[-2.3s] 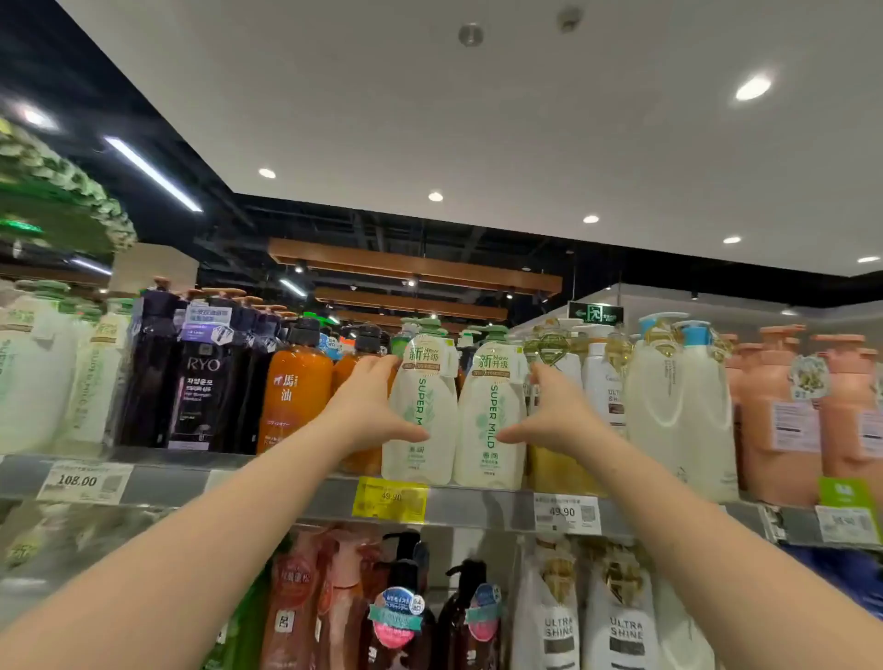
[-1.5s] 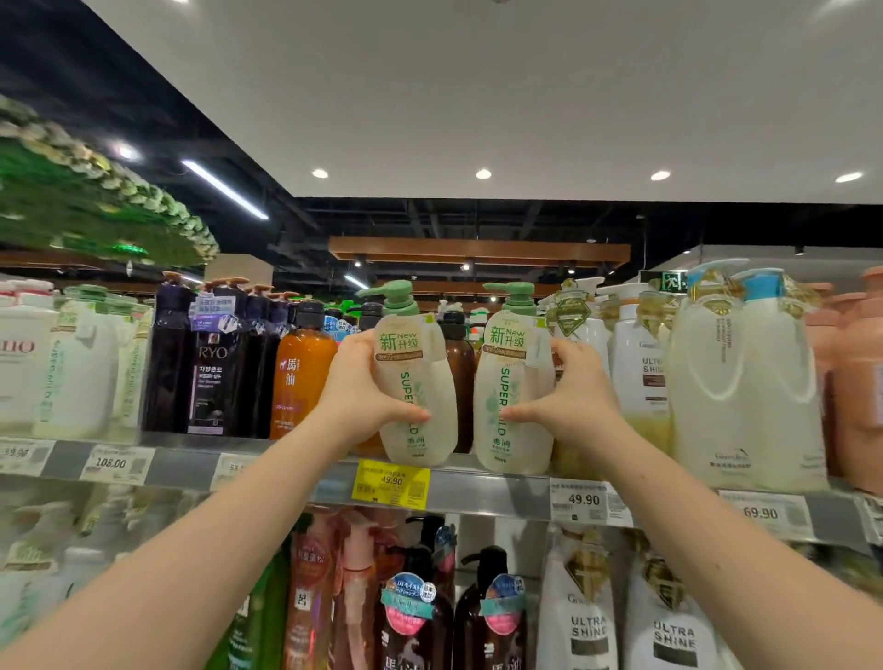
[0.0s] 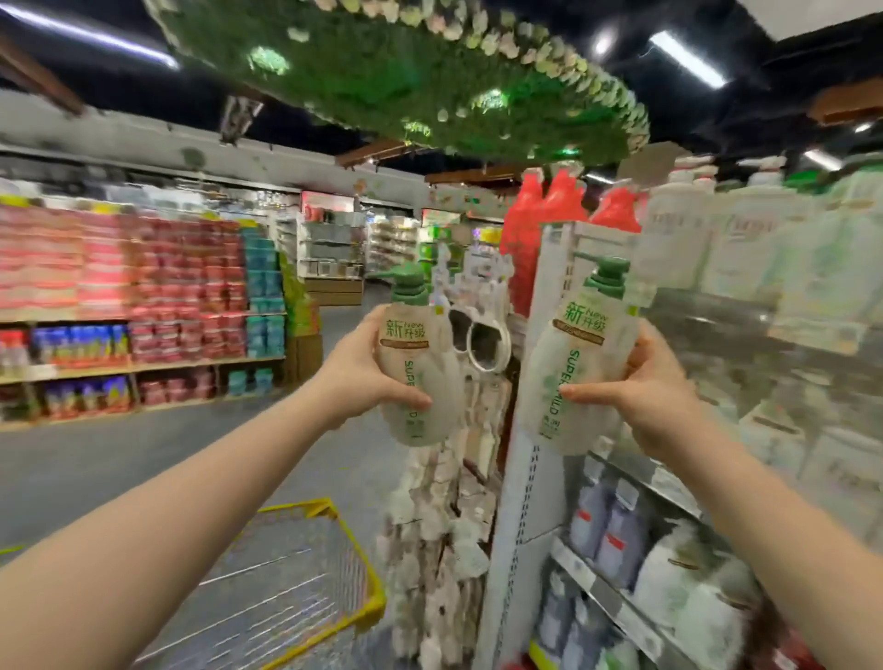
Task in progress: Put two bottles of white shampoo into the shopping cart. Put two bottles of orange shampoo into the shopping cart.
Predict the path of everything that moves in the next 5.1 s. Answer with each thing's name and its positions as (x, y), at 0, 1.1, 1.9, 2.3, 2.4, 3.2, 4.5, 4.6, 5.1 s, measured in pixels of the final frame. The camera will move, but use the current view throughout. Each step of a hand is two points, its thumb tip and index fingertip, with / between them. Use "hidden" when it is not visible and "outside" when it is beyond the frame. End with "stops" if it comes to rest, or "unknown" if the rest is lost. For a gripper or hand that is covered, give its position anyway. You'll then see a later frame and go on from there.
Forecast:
white Super Mild bottle with green pump: (418, 366) (200, 659) outside outside stops
white Super Mild bottle with green pump: (578, 365) (278, 642) (270, 667) stops
left hand: (434, 401)/(408, 317) (218, 668)/(186, 664) outside (233, 586)/(237, 584) (250, 549)/(257, 549) (595, 473)/(605, 457) outside outside outside
right hand: (564, 401)/(592, 337) (268, 655)/(286, 625) (267, 669)/(283, 648) (290, 570)/(308, 569) (302, 542)/(317, 541) (692, 523)/(712, 509) outside outside outside

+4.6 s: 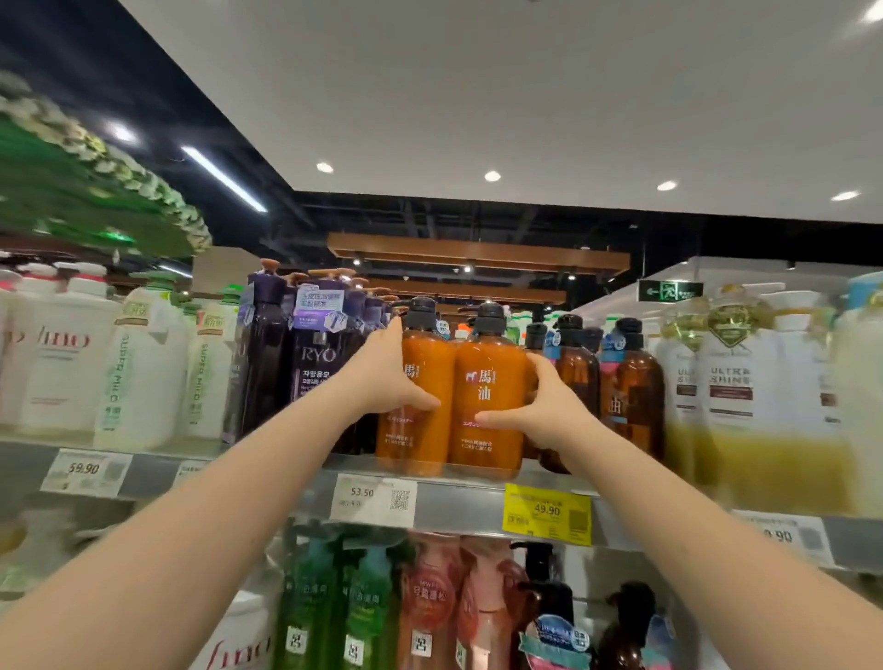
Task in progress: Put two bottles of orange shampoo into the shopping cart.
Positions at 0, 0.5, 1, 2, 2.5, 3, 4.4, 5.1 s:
orange shampoo bottle with black pump: (417, 395) (432, 394) (447, 376) hidden hidden hidden hidden hidden
orange shampoo bottle with black pump: (488, 398) (498, 397) (541, 381) hidden hidden hidden hidden hidden
left hand: (442, 399)/(402, 313) (447, 404)/(387, 309) (446, 400)/(373, 306) unknown
right hand: (473, 414)/(519, 352) (484, 408)/(520, 364) (518, 400)/(551, 354) unknown

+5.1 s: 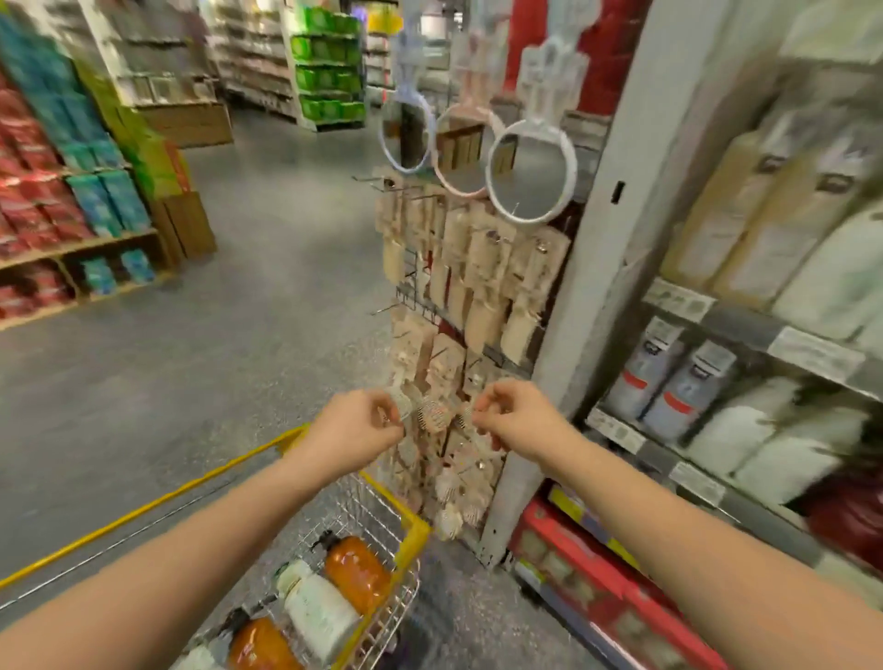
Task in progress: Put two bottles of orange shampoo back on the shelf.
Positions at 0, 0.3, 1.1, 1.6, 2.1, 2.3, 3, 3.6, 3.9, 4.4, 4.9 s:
left hand: (400, 426)/(399, 425) (735, 450)/(735, 451) unknown
right hand: (471, 421)/(477, 419) (838, 464)/(860, 465) unknown

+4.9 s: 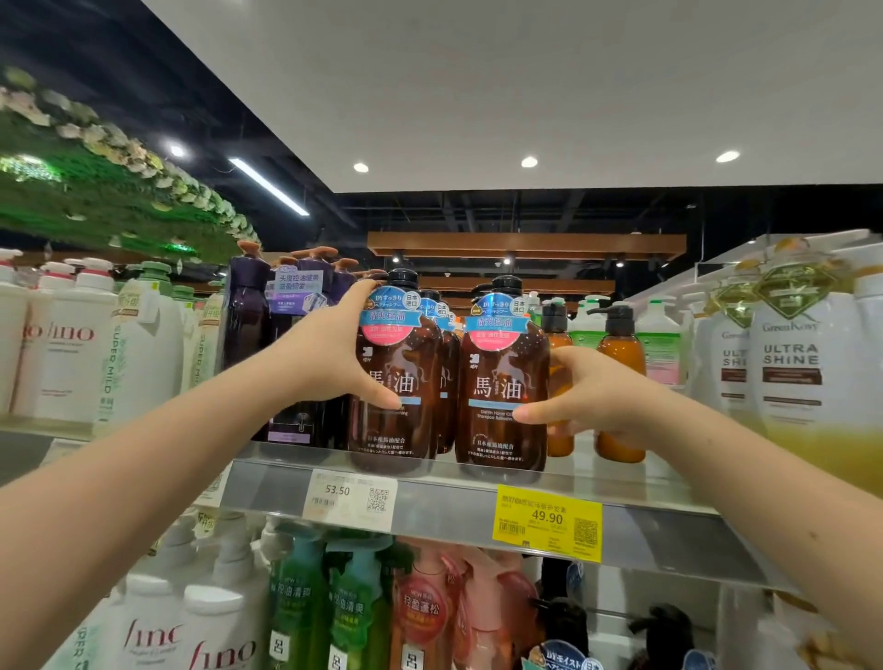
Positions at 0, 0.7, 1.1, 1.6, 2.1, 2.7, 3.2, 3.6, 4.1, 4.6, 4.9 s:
dark brown pump bottle with blue-pink sticker: (396, 383) (456, 432) stops
orange shampoo bottle with black pump: (621, 387) (621, 387) (636, 383) (648, 387) (661, 392) (654, 393) (645, 393) (629, 393) (655, 396) (662, 396) (653, 396)
left hand: (402, 401)/(377, 276) (545, 307)/(547, 225) (556, 317)/(541, 287) (556, 320)/(563, 311) (571, 315)/(582, 308) (568, 311)/(581, 307) (563, 313)/(567, 302) (558, 321)/(563, 306) (565, 309)/(562, 302) (581, 315)/(566, 304) (580, 310)/(582, 308)
right hand: (508, 418)/(517, 369) (616, 357)/(627, 306) (593, 356)/(629, 331) unknown

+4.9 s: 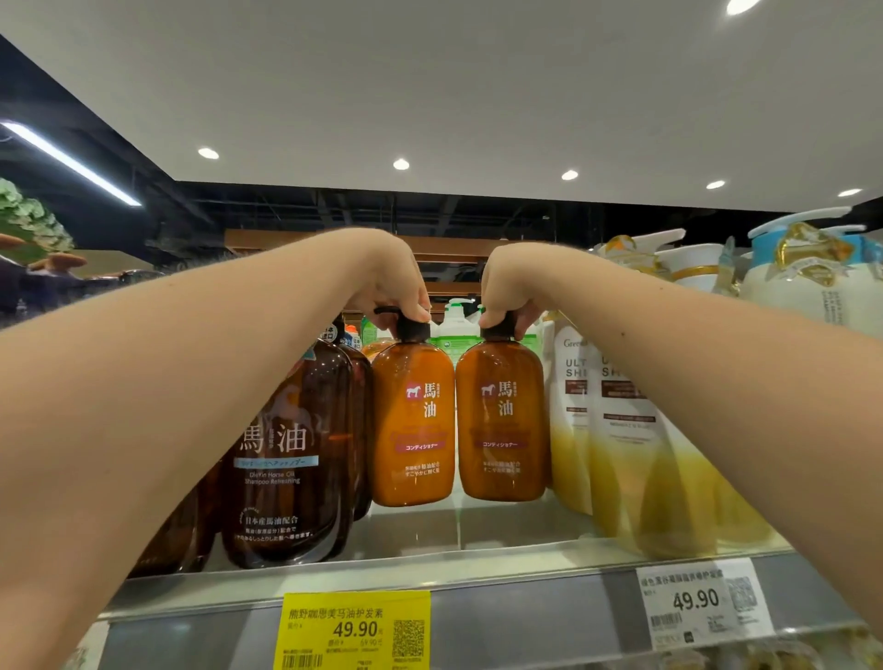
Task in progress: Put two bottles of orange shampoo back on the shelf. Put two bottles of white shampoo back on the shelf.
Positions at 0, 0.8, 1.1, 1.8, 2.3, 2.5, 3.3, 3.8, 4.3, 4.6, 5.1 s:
left hand: (422, 320)/(428, 316) (413, 275)/(417, 265) (320, 263)/(347, 250) unknown
right hand: (483, 322)/(494, 307) (482, 297)/(484, 279) (399, 278)/(410, 270) unknown

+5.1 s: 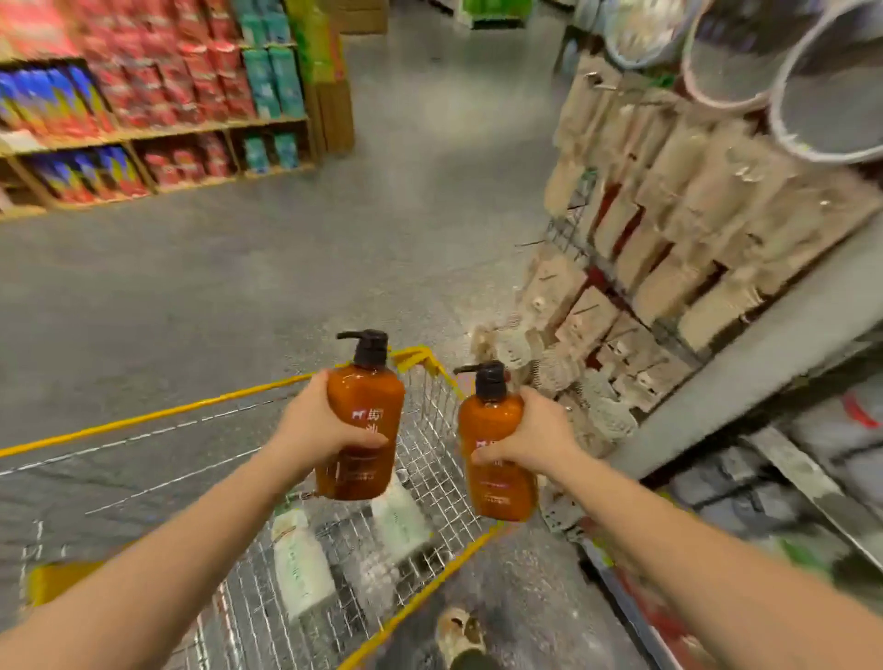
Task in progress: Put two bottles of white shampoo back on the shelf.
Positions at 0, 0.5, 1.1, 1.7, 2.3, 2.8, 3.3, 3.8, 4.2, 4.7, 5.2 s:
orange shampoo bottle with black pump: (360, 426) outside hidden hidden hidden hidden hidden hidden hidden hidden hidden
orange shampoo bottle with black pump: (498, 452) outside hidden hidden hidden hidden hidden hidden hidden hidden hidden
left hand: (393, 442)/(352, 379) outside unknown
right hand: (468, 455)/(502, 407) outside unknown

